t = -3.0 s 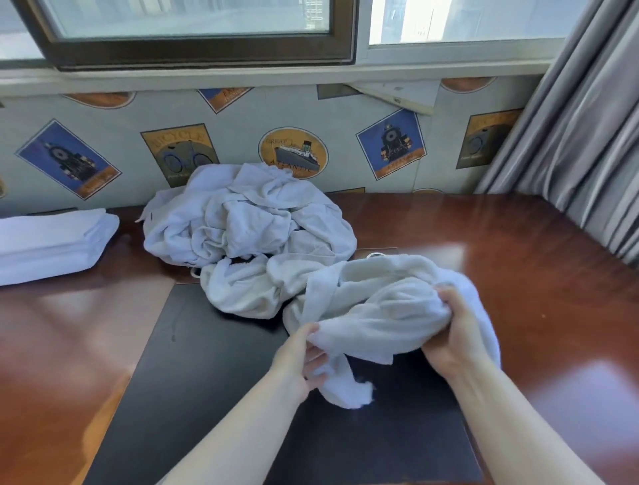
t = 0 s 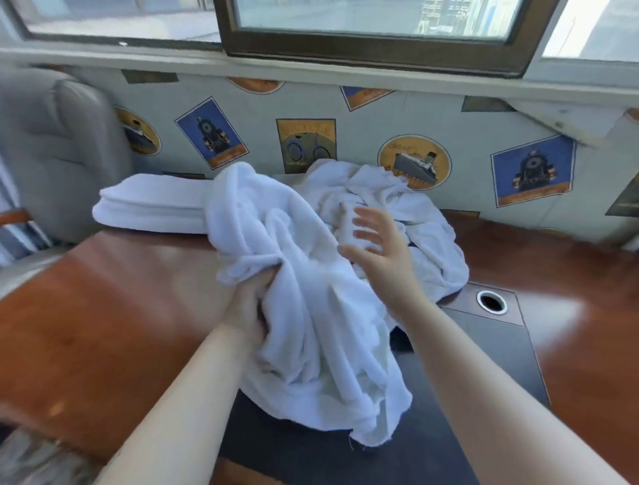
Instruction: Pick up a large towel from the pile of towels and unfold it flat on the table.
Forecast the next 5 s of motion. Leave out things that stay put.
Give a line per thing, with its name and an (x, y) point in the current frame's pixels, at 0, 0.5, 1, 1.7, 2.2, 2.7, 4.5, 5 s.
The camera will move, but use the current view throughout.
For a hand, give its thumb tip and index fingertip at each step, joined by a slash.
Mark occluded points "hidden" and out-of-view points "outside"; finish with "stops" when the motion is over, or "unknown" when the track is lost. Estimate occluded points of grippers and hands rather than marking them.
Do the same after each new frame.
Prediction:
large white towel: (310, 305) (249, 298) (207, 272) (249, 295) (266, 317) (287, 343) (209, 302) (224, 312)
right hand: (335, 245)/(353, 209) (331, 385)/(328, 333) (299, 313)/(307, 324) (267, 352)/(282, 339) unknown

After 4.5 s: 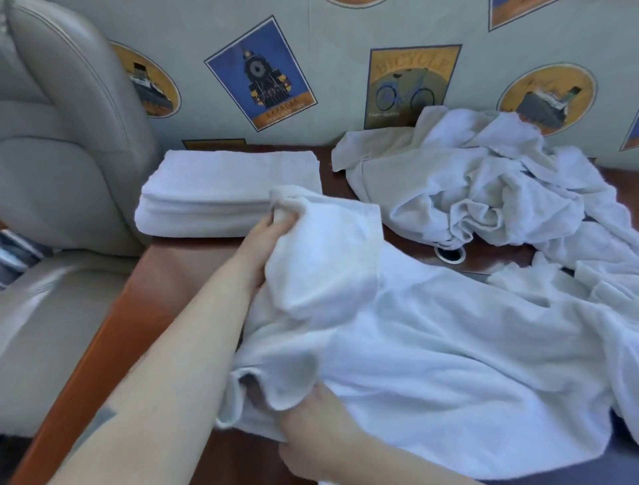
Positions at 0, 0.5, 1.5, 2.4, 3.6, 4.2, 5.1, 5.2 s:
large white towel: (439, 360) (415, 351) (412, 374) (333, 407) (307, 365) (289, 365) (318, 341) (335, 336)
left hand: (304, 216)/(306, 218) (302, 349)/(281, 322) (250, 421)/(180, 408) (84, 403)/(94, 409) (175, 335)/(147, 308) (221, 277)/(216, 248) (319, 374)/(320, 332) (316, 349)/(317, 314)
right hand: (284, 429)/(252, 380) (313, 277)/(340, 283) (309, 455)/(292, 434) (198, 466)/(207, 439) (155, 418)/(187, 331) (181, 348)/(216, 313) outside/(407, 471) outside/(390, 458)

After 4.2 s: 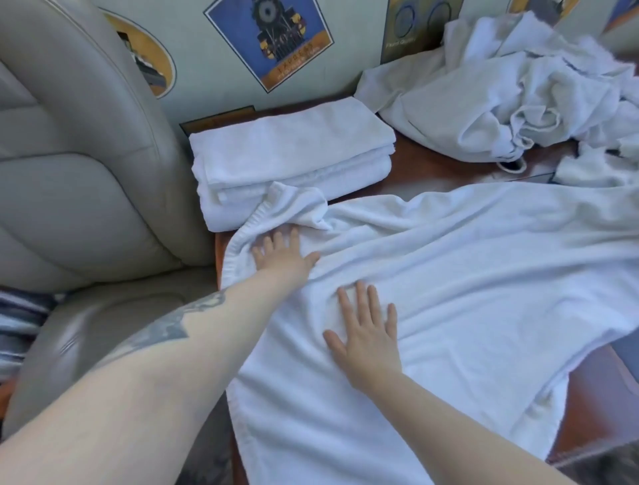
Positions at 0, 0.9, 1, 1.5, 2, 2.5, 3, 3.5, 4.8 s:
large white towel: (439, 305) (464, 275) (458, 266) (483, 261) (490, 254) (512, 287) (533, 297) (542, 291) outside
small white towel: (601, 168) (601, 168) (601, 168) (601, 168) (601, 168) (601, 168) (601, 168) (601, 168) (637, 167)
left hand: (316, 251)/(292, 226) (463, 304)/(444, 268) (451, 283)/(433, 254) (506, 280)/(494, 258) (511, 302)/(516, 271) (546, 314)/(508, 285) (517, 331)/(483, 306) outside/(620, 313) outside
right hand: (326, 328)/(346, 283) (568, 376)/(586, 349) (568, 371)/(565, 345) (561, 330)/(566, 295) (573, 278)/(589, 272) outside outside outside outside

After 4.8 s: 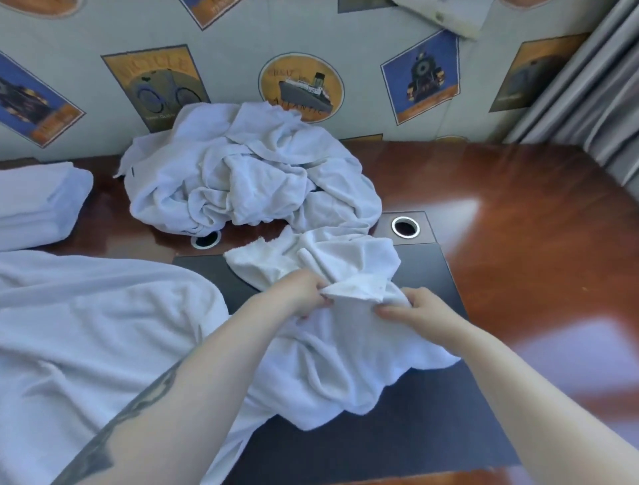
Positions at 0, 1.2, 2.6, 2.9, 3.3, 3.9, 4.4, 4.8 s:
large white towel: (170, 345) (263, 307) (281, 272) (263, 269) (265, 294) (294, 312) (315, 343) (293, 361)
small white towel: (315, 258) (299, 248) hidden hidden hidden hidden hidden hidden
left hand: (328, 301)/(321, 306) (400, 223)/(398, 224) (286, 171)/(279, 146) (341, 252)/(341, 238) (370, 305)/(371, 299) (391, 313)/(391, 295) (446, 388)/(439, 397) (427, 483)/(420, 481)
right hand: (374, 312)/(397, 321) (458, 168)/(459, 164) (403, 184)/(407, 168) (416, 257)/(414, 239) (412, 343)/(404, 342) (515, 301)/(525, 300) (525, 367)/(525, 377) (538, 419)/(536, 404)

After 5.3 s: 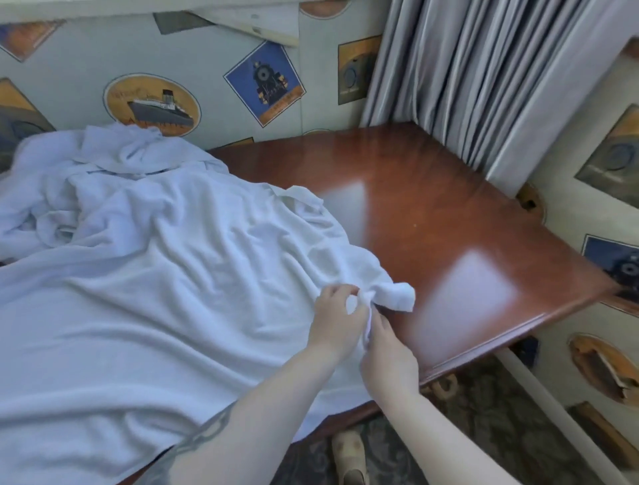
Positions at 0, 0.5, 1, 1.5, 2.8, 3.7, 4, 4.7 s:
large white towel: (160, 325) (184, 301) (183, 304) (172, 282) (293, 256) (330, 235) (348, 252) (391, 247)
left hand: (365, 303)/(363, 300) (347, 330)/(344, 332) (318, 252)/(308, 257) (280, 275)/(302, 270) (414, 233)/(409, 230) (416, 241)/(420, 232) (453, 319)/(463, 273) (403, 182)/(425, 175)
right hand: (372, 347)/(367, 306) (394, 305)/(391, 299) (324, 230)/(319, 227) (308, 213)/(309, 210) (389, 171)/(395, 157) (522, 274)/(519, 274) (540, 279)/(546, 281) (465, 272)/(465, 268)

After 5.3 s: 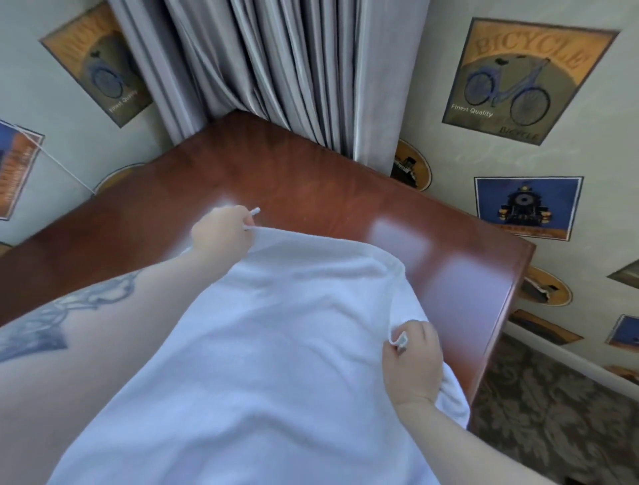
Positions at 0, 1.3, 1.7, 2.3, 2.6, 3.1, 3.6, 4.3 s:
large white towel: (260, 375) outside outside outside outside hidden hidden hidden
left hand: (239, 226)/(248, 227) (156, 447)/(170, 438) (123, 441)/(132, 446) outside outside unknown
right hand: (396, 345)/(396, 342) outside outside outside unknown

